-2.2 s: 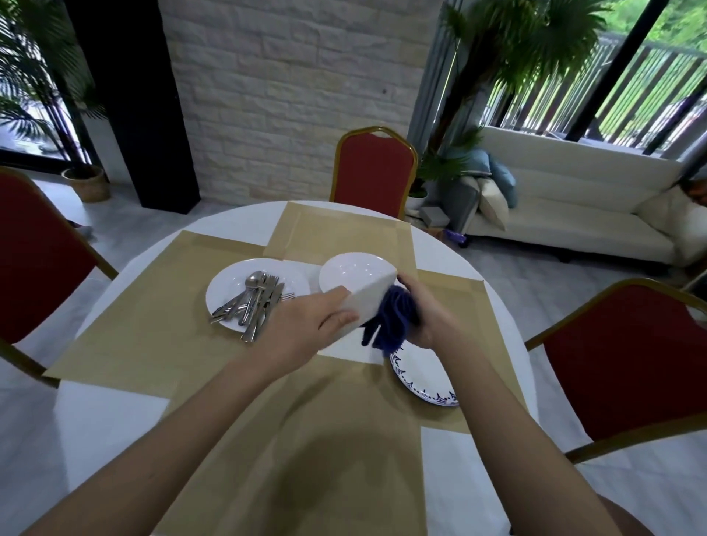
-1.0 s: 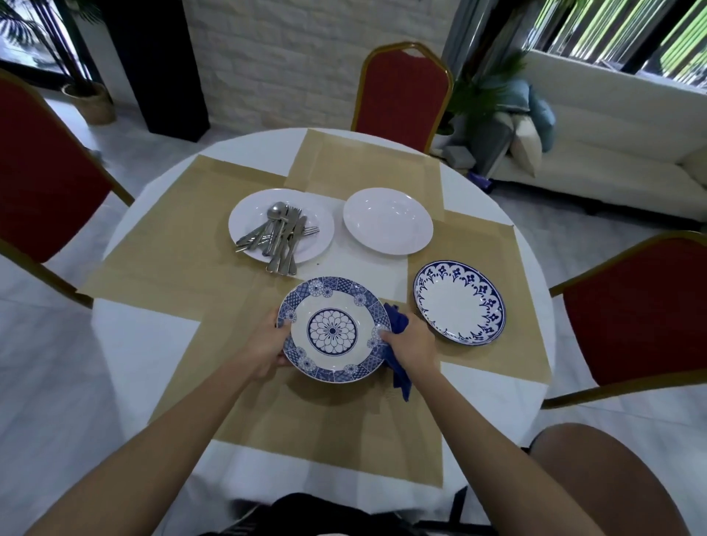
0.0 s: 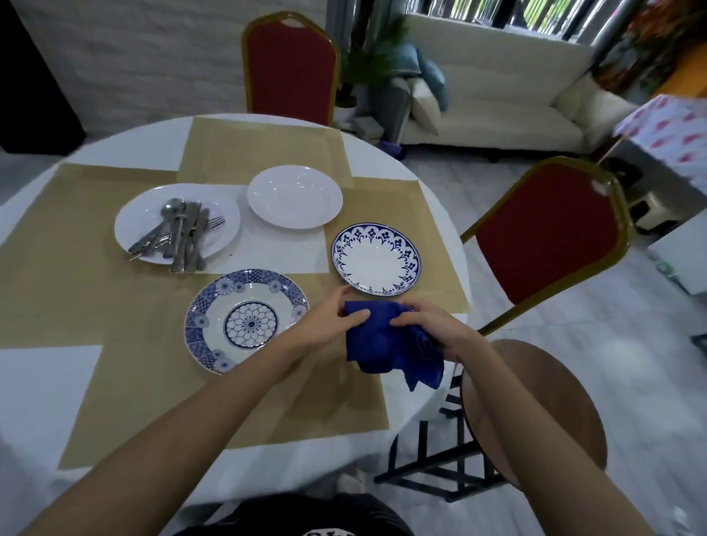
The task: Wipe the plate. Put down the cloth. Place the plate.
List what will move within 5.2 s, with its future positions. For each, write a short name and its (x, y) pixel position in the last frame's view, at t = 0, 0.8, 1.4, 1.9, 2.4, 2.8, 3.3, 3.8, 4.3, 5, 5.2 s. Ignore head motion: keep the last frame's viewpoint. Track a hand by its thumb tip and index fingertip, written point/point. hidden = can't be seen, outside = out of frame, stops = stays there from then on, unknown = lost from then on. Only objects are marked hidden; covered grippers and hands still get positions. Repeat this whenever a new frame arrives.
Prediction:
blue floral medallion plate: (249, 323) (249, 323) (249, 323) (255, 323) (254, 341) (244, 335) stops
dark blue cloth: (391, 343) (400, 354) (398, 353) (398, 353) (398, 353) (398, 353) (398, 353) (398, 353) (398, 353) hidden hidden
white plate with navy patterned rim: (376, 260) (376, 260) (376, 260) (376, 260) (376, 260) (376, 260) (377, 259) (395, 231) (388, 229) stops
plain white deep plate: (295, 197) (295, 197) (295, 197) (295, 197) (295, 197) (295, 197) (295, 197) (295, 197) (300, 198) (274, 152) (274, 150)
left hand: (367, 311)/(357, 289) (372, 344)/(363, 322) (331, 333)/(318, 314) (214, 345)/(200, 318) (205, 360)/(183, 326) (295, 291)/(295, 265) (354, 269)/(337, 236) (373, 243)/(361, 215) (288, 211)/(262, 201) (255, 167)/(242, 153) (254, 163)/(241, 148)
right hand: (389, 324)/(381, 315) (424, 336)/(424, 314) (388, 324)/(378, 313) (298, 312)/(283, 290) (297, 325)/(282, 307) (360, 264)/(357, 246) (414, 260)/(410, 234) (428, 229)/(422, 206) (346, 195)/(342, 177) (315, 154)/(309, 145) (314, 151)/(307, 145)

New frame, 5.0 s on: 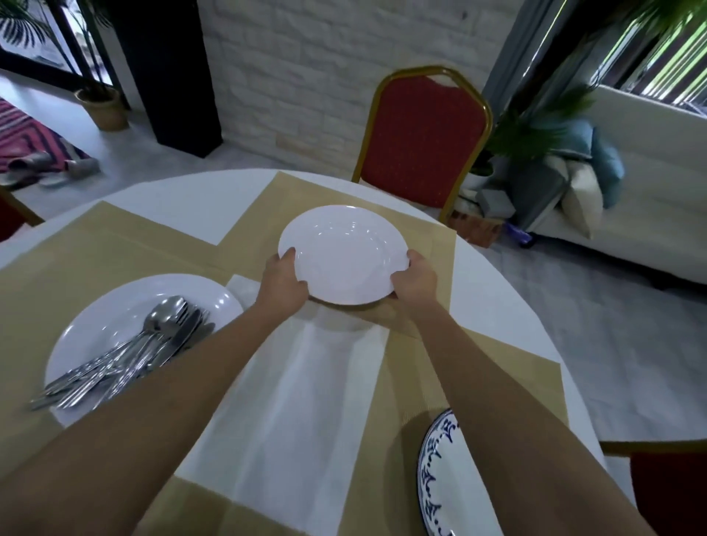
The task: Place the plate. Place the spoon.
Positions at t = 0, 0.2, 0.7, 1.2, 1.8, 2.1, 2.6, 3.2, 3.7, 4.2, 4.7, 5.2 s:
plain white deep plate: (344, 254) (349, 246) stops
plain white flat plate: (141, 343) (141, 343) (141, 343) (164, 349) (118, 347) (55, 335) (37, 319) (31, 319) stops
pile of silver cutlery: (133, 354) (133, 354) (133, 354) (152, 367) (114, 368) (49, 356) (29, 342) (18, 336) (18, 339) (13, 340) (2, 346) (2, 346)
silver spoon: hidden hidden hidden hidden hidden hidden hidden hidden hidden (5, 307) outside outside
silver fork: hidden hidden hidden hidden hidden hidden hidden hidden hidden (77, 314) (64, 318) (86, 389)
left hand: (300, 280)/(294, 251) (309, 266)/(302, 237) (267, 266)/(271, 242) (76, 353)/(74, 312) (8, 381)/(33, 350) outside outside outside outside outside outside outside
right hand: (400, 279)/(398, 259) (402, 268)/(396, 252) (370, 287)/(379, 261) (229, 383)/(246, 344) (172, 403)/(189, 356) (114, 388)/(122, 349) (96, 360)/(112, 322) (8, 338)/(22, 345) (37, 340)/(32, 348) (39, 338)/(50, 346) (17, 334)/(12, 355) (10, 437)/(15, 448)

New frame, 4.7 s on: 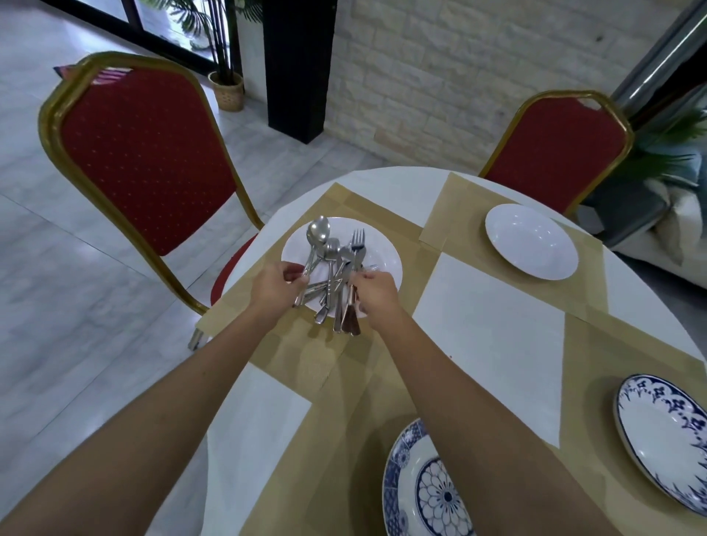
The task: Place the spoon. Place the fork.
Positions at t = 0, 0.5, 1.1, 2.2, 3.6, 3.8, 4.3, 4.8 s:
silver spoon: (310, 256) (353, 361) (330, 418) stops
silver fork: (355, 269) (430, 324) (417, 383) (362, 423) (350, 446) (354, 435) stops
left hand: (306, 273)/(299, 264) (346, 394)/(347, 383) (321, 455)/(319, 437) (313, 420)/(313, 406) (289, 414)/(292, 368) stops
right hand: (353, 275)/(350, 288) (419, 335)/(423, 341) (401, 403)/(404, 412) (349, 443)/(348, 460) (371, 411)/(369, 403) (372, 345)/(371, 347) (351, 309)/(353, 312) (356, 317)/(356, 321)

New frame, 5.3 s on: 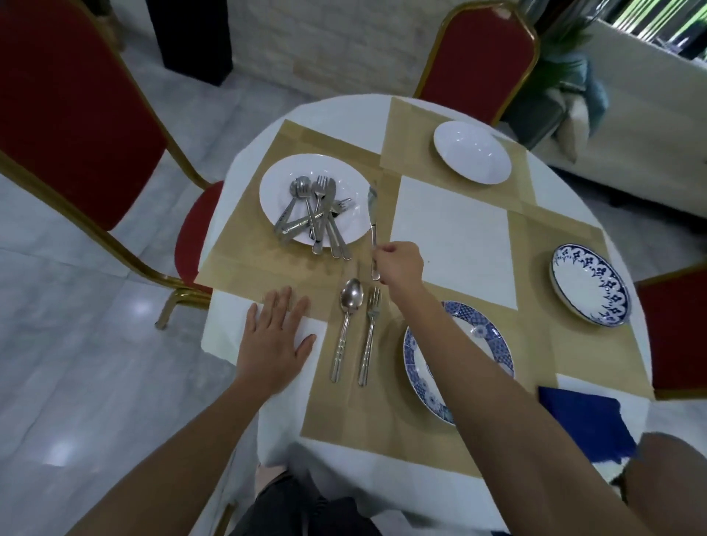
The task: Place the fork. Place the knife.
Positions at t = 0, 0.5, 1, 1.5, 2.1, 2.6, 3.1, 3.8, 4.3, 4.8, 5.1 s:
blue floral medallion plate: (457, 362) (457, 362) (457, 362) (457, 362) (451, 361) (469, 357) (479, 357) stops
silver table knife: (373, 232) (391, 317) (386, 337) (386, 346) (387, 350) (387, 350) (387, 350) (389, 349) (392, 350) (391, 359) (391, 359)
left hand: (309, 333)/(299, 299) (312, 333)/(299, 299) (310, 341)/(297, 305) (310, 342)/(298, 305) (311, 344)/(298, 312) (312, 342)/(298, 308) (312, 342)/(297, 307) (310, 341)/(297, 306) (311, 340)/(300, 305) (284, 268)/(287, 256) (286, 218)/(285, 213)
right hand: (373, 254)/(369, 256) (402, 357)/(394, 360) (398, 378)/(390, 377) (399, 386)/(389, 379) (502, 390)/(503, 382) (519, 389)/(521, 380) (476, 355)/(484, 335) (394, 359)/(392, 349) (393, 346)/(390, 342) (373, 263)/(367, 272) (337, 217)/(332, 229)

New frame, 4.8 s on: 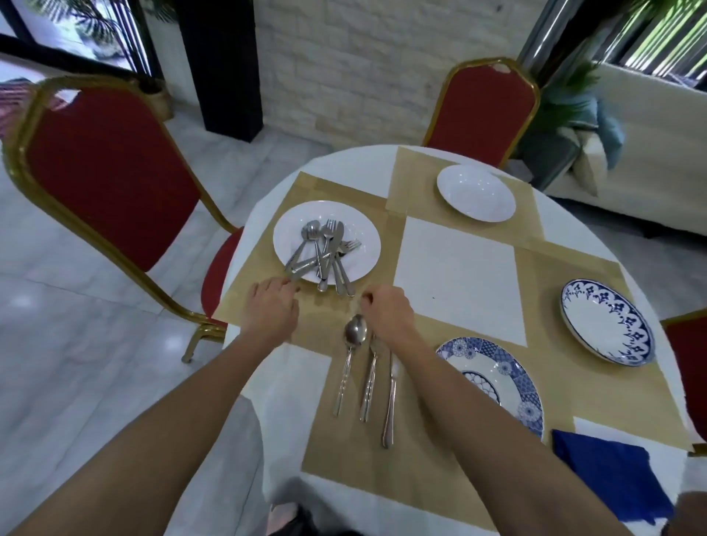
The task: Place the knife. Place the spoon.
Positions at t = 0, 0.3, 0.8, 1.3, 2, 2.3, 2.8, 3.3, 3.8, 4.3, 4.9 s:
silver spoon: (302, 245) (302, 245) (301, 240) (288, 239) (298, 262) (301, 263) (306, 256) (302, 256) (299, 257) (278, 219) (440, 253)
silver fork: hidden hidden (328, 236) (330, 233) (353, 271) (354, 271) (347, 254) (348, 256) (348, 257) (365, 245) (507, 274)
left hand: (290, 303)/(293, 292) (293, 258)/(293, 253) (301, 246)/(295, 244) (278, 246)/(275, 257) (299, 269)/(300, 275) (305, 272)/(306, 274) (309, 261)/(301, 266) (309, 262)/(300, 266) (312, 255)/(293, 265) (281, 221)/(277, 232) (454, 260)/(453, 267)
right hand: (372, 298)/(367, 306) (339, 256)/(335, 266) (326, 245)/(326, 237) (328, 236)/(327, 234) (355, 275)/(352, 271) (355, 272)/(353, 268) (352, 266)/(348, 263) (353, 266)/(350, 264) (354, 267)/(351, 265) (374, 253)/(367, 249) (509, 283)/(505, 282)

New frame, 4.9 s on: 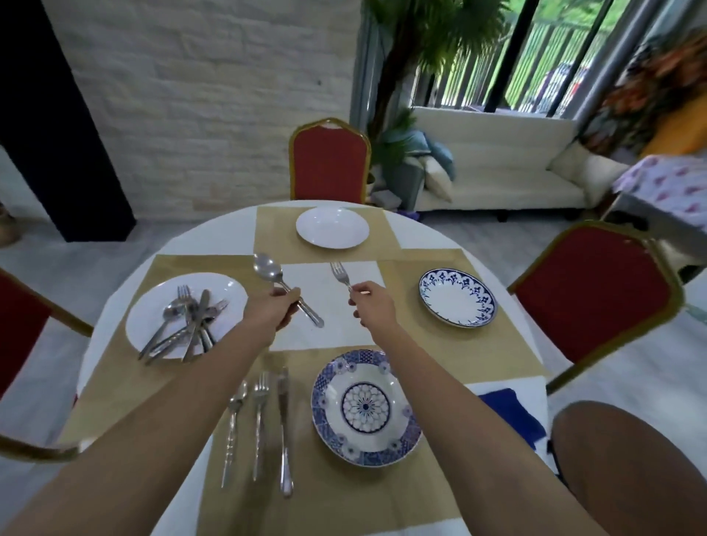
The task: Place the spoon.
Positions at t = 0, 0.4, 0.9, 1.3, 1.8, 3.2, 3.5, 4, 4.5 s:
silver spoon: (286, 288) (394, 315) (486, 356) (494, 366) (489, 367) stops
silver fork: (350, 287) (431, 291) (499, 311) (525, 320) (524, 328) (479, 348) stops
left hand: (297, 290)/(297, 297) (407, 316)/(407, 319) (499, 355)/(495, 353) (503, 360)/(501, 362) (505, 366)/(502, 369) (442, 378)/(425, 351) (443, 376)/(425, 350) (436, 369)/(431, 338) (299, 324)/(281, 304)
right hand: (355, 294)/(351, 294) (434, 302)/(430, 298) (504, 320)/(497, 317) (526, 326)/(522, 325) (527, 335)/(522, 332) (484, 351)/(472, 345) (484, 351)/(472, 345) (489, 342)/(477, 335) (347, 311)/(343, 290)

